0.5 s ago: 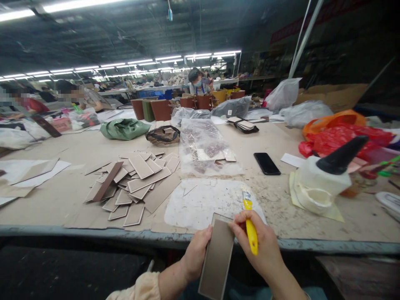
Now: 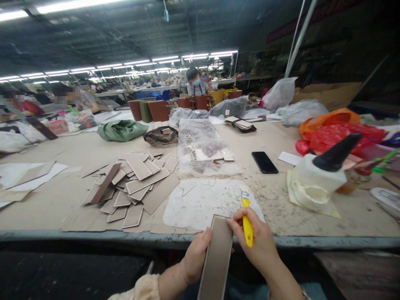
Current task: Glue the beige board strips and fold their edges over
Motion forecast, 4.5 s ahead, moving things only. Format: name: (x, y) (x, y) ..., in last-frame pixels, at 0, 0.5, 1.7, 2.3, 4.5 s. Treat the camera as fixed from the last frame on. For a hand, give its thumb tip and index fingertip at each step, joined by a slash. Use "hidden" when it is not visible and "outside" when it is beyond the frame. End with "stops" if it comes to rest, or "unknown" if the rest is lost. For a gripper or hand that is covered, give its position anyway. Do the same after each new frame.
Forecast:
yellow-handled glue brush: (247, 223) (245, 223) (246, 212) (225, 215) (257, 215)
beige strip with white border: (216, 258) (219, 262) (212, 219) (204, 218) (163, 192)
left hand: (209, 225)/(229, 241) (221, 237)/(228, 240) (206, 217)/(202, 207) (199, 215)/(197, 207) (148, 197)/(152, 205)
right hand: (231, 221)/(237, 223) (231, 220)/(236, 222) (234, 209)/(235, 210) (217, 223)/(219, 214) (244, 216)/(245, 209)

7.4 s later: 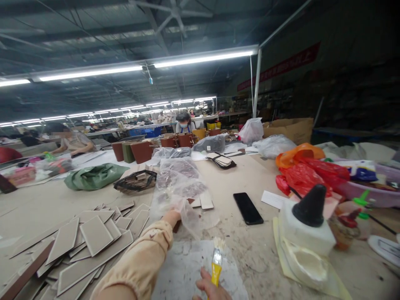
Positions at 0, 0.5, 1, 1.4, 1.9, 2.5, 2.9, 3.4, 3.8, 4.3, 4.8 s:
cream-backed leather strip: hidden (179, 220) (189, 254) outside outside stops

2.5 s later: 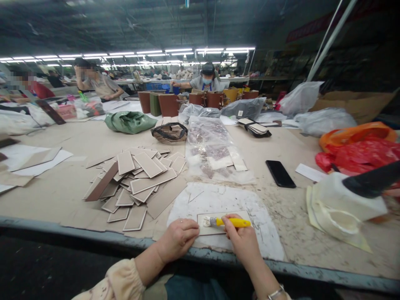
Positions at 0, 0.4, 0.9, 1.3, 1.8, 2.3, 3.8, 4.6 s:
yellow-handled glue brush: (227, 223) (253, 222) (267, 225) (228, 228) (264, 228) (238, 242) (247, 240) (235, 235)
right hand: (226, 217)/(224, 220) (249, 217)/(247, 219) (257, 220)/(256, 221) (224, 223)/(222, 227) (260, 225)/(257, 226) (234, 240)/(232, 235) (240, 240)/(237, 231) (233, 230)/(228, 231)

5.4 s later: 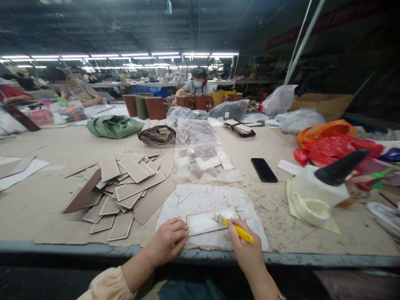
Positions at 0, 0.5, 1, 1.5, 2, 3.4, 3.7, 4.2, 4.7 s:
yellow-handled glue brush: (234, 227) (250, 234) (237, 235) (249, 236) (254, 231) (249, 220) (245, 218) stops
plain beige board strip: (154, 202) (154, 202) (154, 202) (154, 202) (160, 204) (213, 220) stops
left hand: (186, 236)/(190, 241) (186, 236)/(190, 241) (184, 239)/(187, 241) (146, 217)/(151, 210) (151, 212)/(152, 210) (184, 230)/(189, 231) (183, 230)/(189, 231) (184, 232)/(189, 233) (185, 233)/(188, 235)
right hand: (232, 224)/(227, 224) (243, 231)/(241, 225) (236, 239)/(230, 229) (241, 235)/(240, 226) (245, 233)/(244, 220) (237, 216)/(243, 222) (234, 215)/(239, 220) stops

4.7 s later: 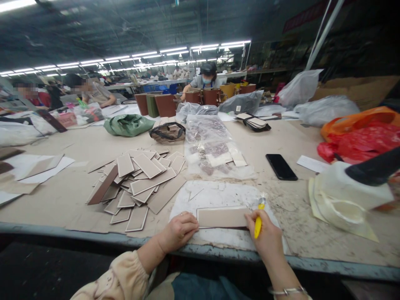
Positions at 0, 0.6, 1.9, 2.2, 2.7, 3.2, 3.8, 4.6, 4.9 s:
yellow-handled glue brush: (259, 219) (256, 216) (254, 214) (253, 215) (253, 215) (254, 213) (255, 213) (246, 217) (217, 222)
right hand: (248, 215)/(253, 221) (245, 213)/(250, 219) (245, 213)/(246, 217) (245, 213)/(246, 217) (245, 213)/(247, 217) (245, 212)/(247, 217) (246, 213)/(248, 216) (241, 218)/(239, 218) (214, 230)/(212, 229)

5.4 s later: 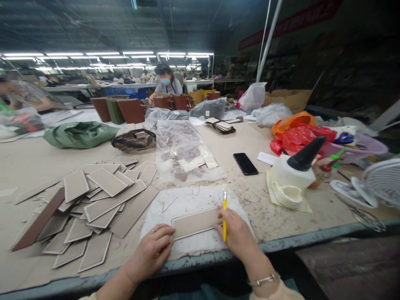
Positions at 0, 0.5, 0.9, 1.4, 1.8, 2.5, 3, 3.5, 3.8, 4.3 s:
yellow-handled glue brush: (225, 217) (227, 211) (228, 210) (227, 210) (227, 211) (224, 213) (195, 229) (216, 221) (223, 220) (238, 214)
cream-backed leather strip: (196, 223) (196, 223) (196, 223) (196, 223) (196, 223) (196, 223) (196, 223) (196, 223) (199, 224) (201, 235)
plain beige board strip: (196, 223) (196, 223) (196, 223) (196, 223) (196, 223) (196, 223) (196, 223) (196, 223) (199, 225) (201, 235)
left hand: (171, 241)/(174, 246) (170, 241)/(173, 246) (169, 241)/(173, 246) (170, 241)/(173, 246) (170, 241)/(175, 241) (171, 241)/(181, 235) (171, 241)/(181, 235) (173, 238)/(179, 239) (182, 228)/(183, 218) (189, 229)/(180, 237)
right hand: (220, 226)/(217, 219) (222, 226)/(223, 216) (222, 226)/(222, 214) (222, 226)/(222, 214) (222, 226)/(222, 214) (217, 226)/(217, 218) (183, 254)/(188, 234) (205, 234)/(209, 221) (214, 225)/(217, 221) (227, 215)/(231, 214)

